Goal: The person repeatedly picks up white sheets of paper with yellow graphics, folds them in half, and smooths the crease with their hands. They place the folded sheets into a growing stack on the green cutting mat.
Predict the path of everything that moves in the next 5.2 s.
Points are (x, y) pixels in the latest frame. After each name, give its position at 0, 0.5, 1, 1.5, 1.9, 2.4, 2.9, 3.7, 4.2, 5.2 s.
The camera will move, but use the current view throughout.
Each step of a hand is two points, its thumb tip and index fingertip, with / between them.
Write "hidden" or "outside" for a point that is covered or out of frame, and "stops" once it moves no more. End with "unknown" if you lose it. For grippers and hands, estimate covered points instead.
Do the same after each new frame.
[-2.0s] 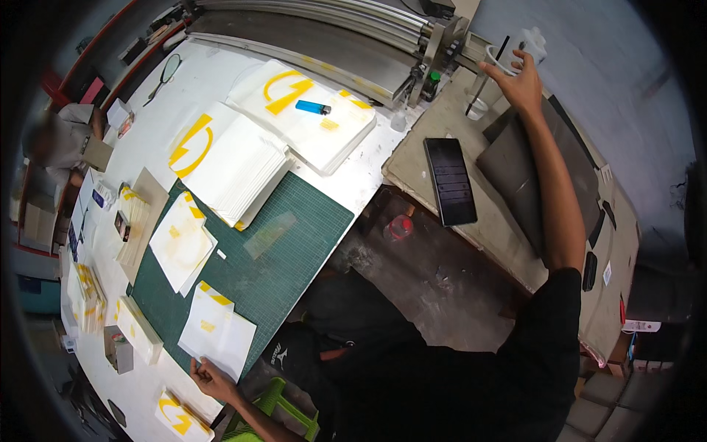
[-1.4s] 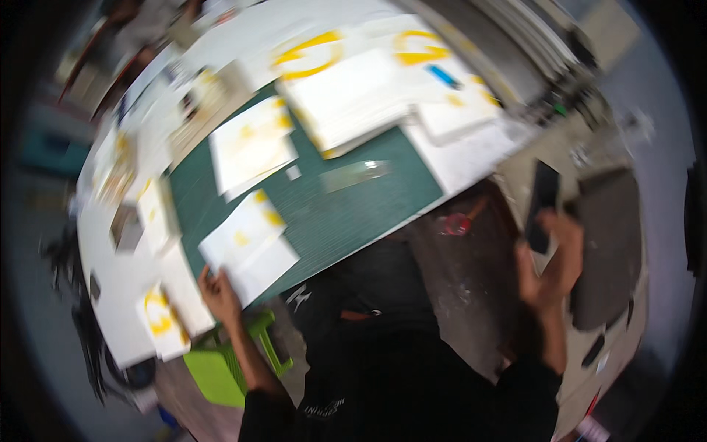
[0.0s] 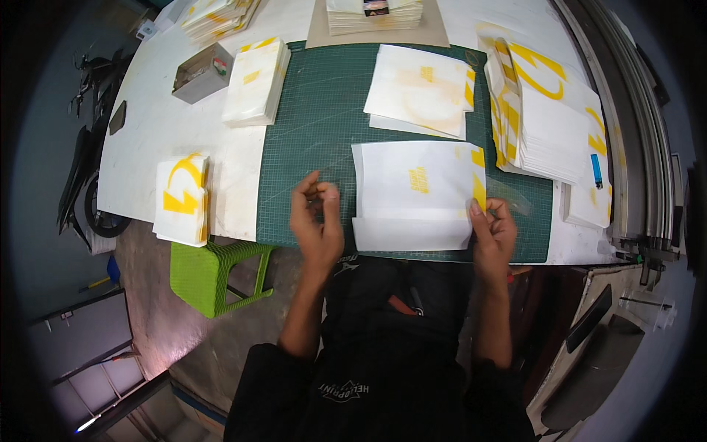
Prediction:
white paper bag with yellow logo: (418, 194) (419, 199) (420, 207) (424, 210) (414, 221) (401, 240) (403, 240) (435, 252) (425, 240) (387, 204)
left hand: (328, 188)/(314, 170) (381, 224)/(367, 182) (380, 234)/(378, 207) (371, 238)/(374, 219) (371, 244)/(373, 234) (355, 251)/(356, 244) (379, 257)/(386, 249) (399, 265)/(402, 258) (383, 241)/(384, 237) (343, 196)/(341, 212)
right hand: (474, 207)/(476, 206) (476, 205)/(481, 194) (458, 233)/(459, 217) (459, 245)/(463, 232) (465, 244)/(467, 241) (479, 254)/(479, 244) (439, 266)/(433, 260) (455, 305)/(498, 196) (414, 266)/(435, 216) (434, 209)/(448, 186)

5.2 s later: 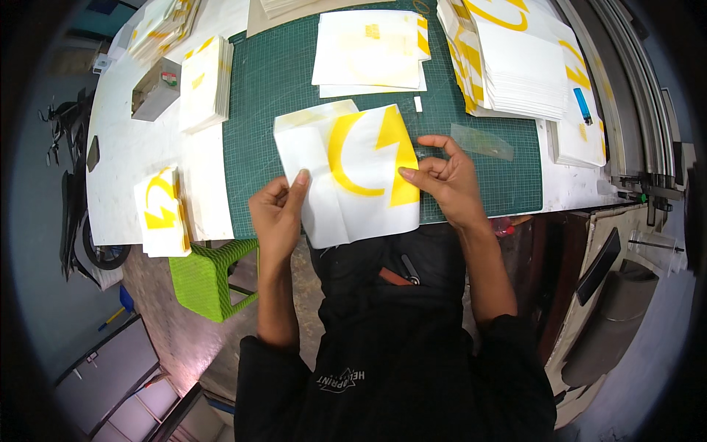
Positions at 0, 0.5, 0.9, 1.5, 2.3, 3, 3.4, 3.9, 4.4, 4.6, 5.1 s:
white paper bag with yellow logo: (351, 173) (364, 164) (365, 164) (366, 164) (383, 159) (384, 178) stops
left hand: (304, 175)/(306, 192) (325, 167)/(319, 162) (320, 205)/(317, 169) (320, 186)/(307, 132) (372, 200)/(372, 161) (373, 235)/(372, 205) (375, 240)/(370, 206) (411, 246)/(394, 198) unknown
right hand: (404, 170)/(417, 143) (414, 160)/(415, 155) (431, 195)/(426, 165) (419, 182)/(408, 116) (404, 199)/(402, 159) (413, 223)/(410, 204) (415, 226)/(412, 202) (423, 228)/(421, 203) (424, 228)/(422, 205) (420, 227)/(418, 200) (397, 152)/(394, 131)

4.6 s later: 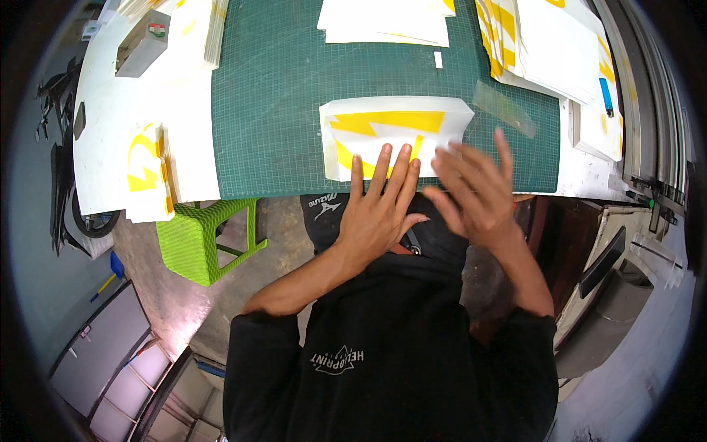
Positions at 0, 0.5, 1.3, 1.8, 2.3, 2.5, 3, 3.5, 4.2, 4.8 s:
clear plastic creasing strip: (505, 108) (505, 108) (505, 108) (505, 108) (505, 108) (505, 108) (505, 108) (505, 108) (515, 120) (480, 93)
left hand: (422, 220)/(413, 164) (424, 218)/(413, 164) (423, 218)/(414, 165) (425, 221)/(418, 168) (375, 173)/(375, 144) (377, 172)/(362, 126) (374, 168)/(352, 110) (372, 164)/(348, 109) unknown
right hand: (431, 195)/(433, 164) (410, 109)/(409, 86) (361, 116)/(366, 101) (364, 104)/(376, 103) (362, 104)/(374, 104) (364, 104)/(376, 104) (364, 164)/(363, 117) (393, 201)/(407, 148) (512, 126)/(532, 121) (465, 99)/(472, 106)

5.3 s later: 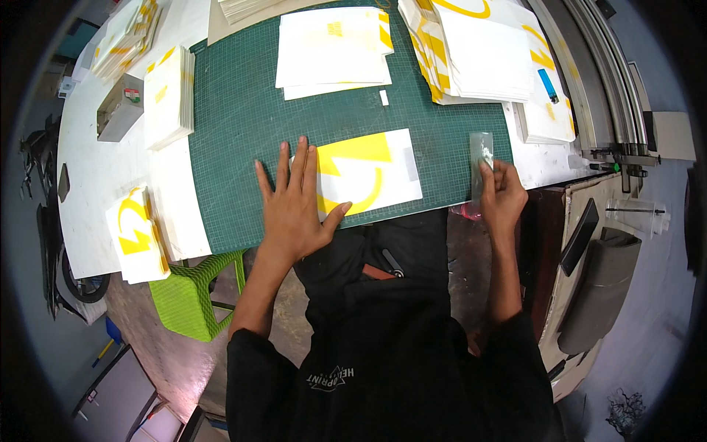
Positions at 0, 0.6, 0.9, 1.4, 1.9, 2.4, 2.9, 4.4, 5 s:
white paper bag with yellow logo: (360, 172) (362, 188) (361, 216) (294, 197) (203, 85) (226, 77) stops
white paper bag with yellow logo: (334, 46) (334, 46) (334, 46) (334, 46) (334, 46) (334, 46) (327, 81) (352, 170) (354, 181)
left hand: (345, 201)/(311, 150) (384, 267)/(386, 232) (345, 252)/(363, 231) (281, 217)/(252, 185) (180, 79)/(170, 74) (254, 90)/(240, 84) (263, 142)/(274, 135) (278, 184)/(265, 171) (323, 213)/(315, 195)
right hand: (480, 166)/(488, 163) (407, 201)/(426, 187) (421, 205)/(435, 184) (336, 224)/(339, 185) (343, 216)/(343, 195) (351, 103)/(344, 75) (372, 122)/(359, 112) (417, 162)/(418, 160) (404, 191)/(400, 177)

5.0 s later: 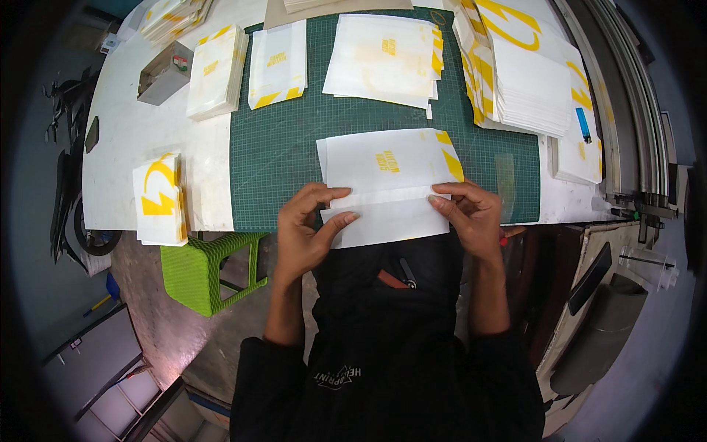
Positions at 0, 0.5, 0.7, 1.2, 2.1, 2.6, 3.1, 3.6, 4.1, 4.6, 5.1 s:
white paper bag with yellow logo: (389, 186) (390, 178) (383, 184) (378, 203) (397, 180) (399, 177) (388, 180) (388, 175) (389, 164) stops
left hand: (354, 211)/(350, 192) (346, 217)/(344, 196) (344, 216)/(344, 199) (332, 224)/(332, 211) (352, 186)/(354, 187) (337, 187)/(340, 187) (330, 191)/(330, 197) (332, 186)/(331, 192) (336, 174)/(337, 165) (336, 206)/(332, 170) (342, 183)/(347, 133)
right hand: (435, 204)/(433, 190) (437, 207)/(438, 194) (441, 200)/(443, 192) (463, 215)/(464, 197) (463, 208)/(441, 141) (400, 204)/(404, 156) (408, 190)/(418, 153) (439, 176)/(444, 172) (436, 167)/(438, 161) (437, 204)/(434, 162) (436, 161)/(456, 106)

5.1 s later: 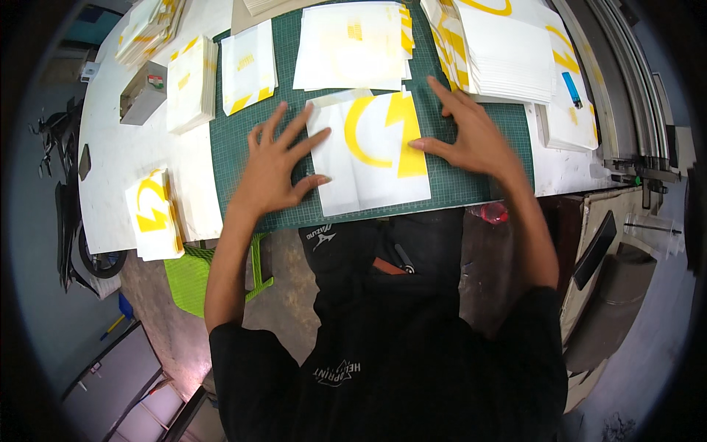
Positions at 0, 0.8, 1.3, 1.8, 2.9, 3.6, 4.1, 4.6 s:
left hand: (324, 177)/(323, 126) (352, 185)/(358, 145) (358, 198)/(358, 157) (391, 184)/(386, 125) (389, 176)/(390, 130) (393, 178)/(386, 125) (397, 180)/(380, 108) (349, 195)/(353, 166)
right hand: (417, 143)/(432, 84) (397, 191)/(397, 160) (402, 148)/(404, 114) (400, 194)/(396, 163) (408, 180)/(405, 147) (397, 141)/(391, 113) (397, 138)/(393, 104) (406, 185)/(392, 165)

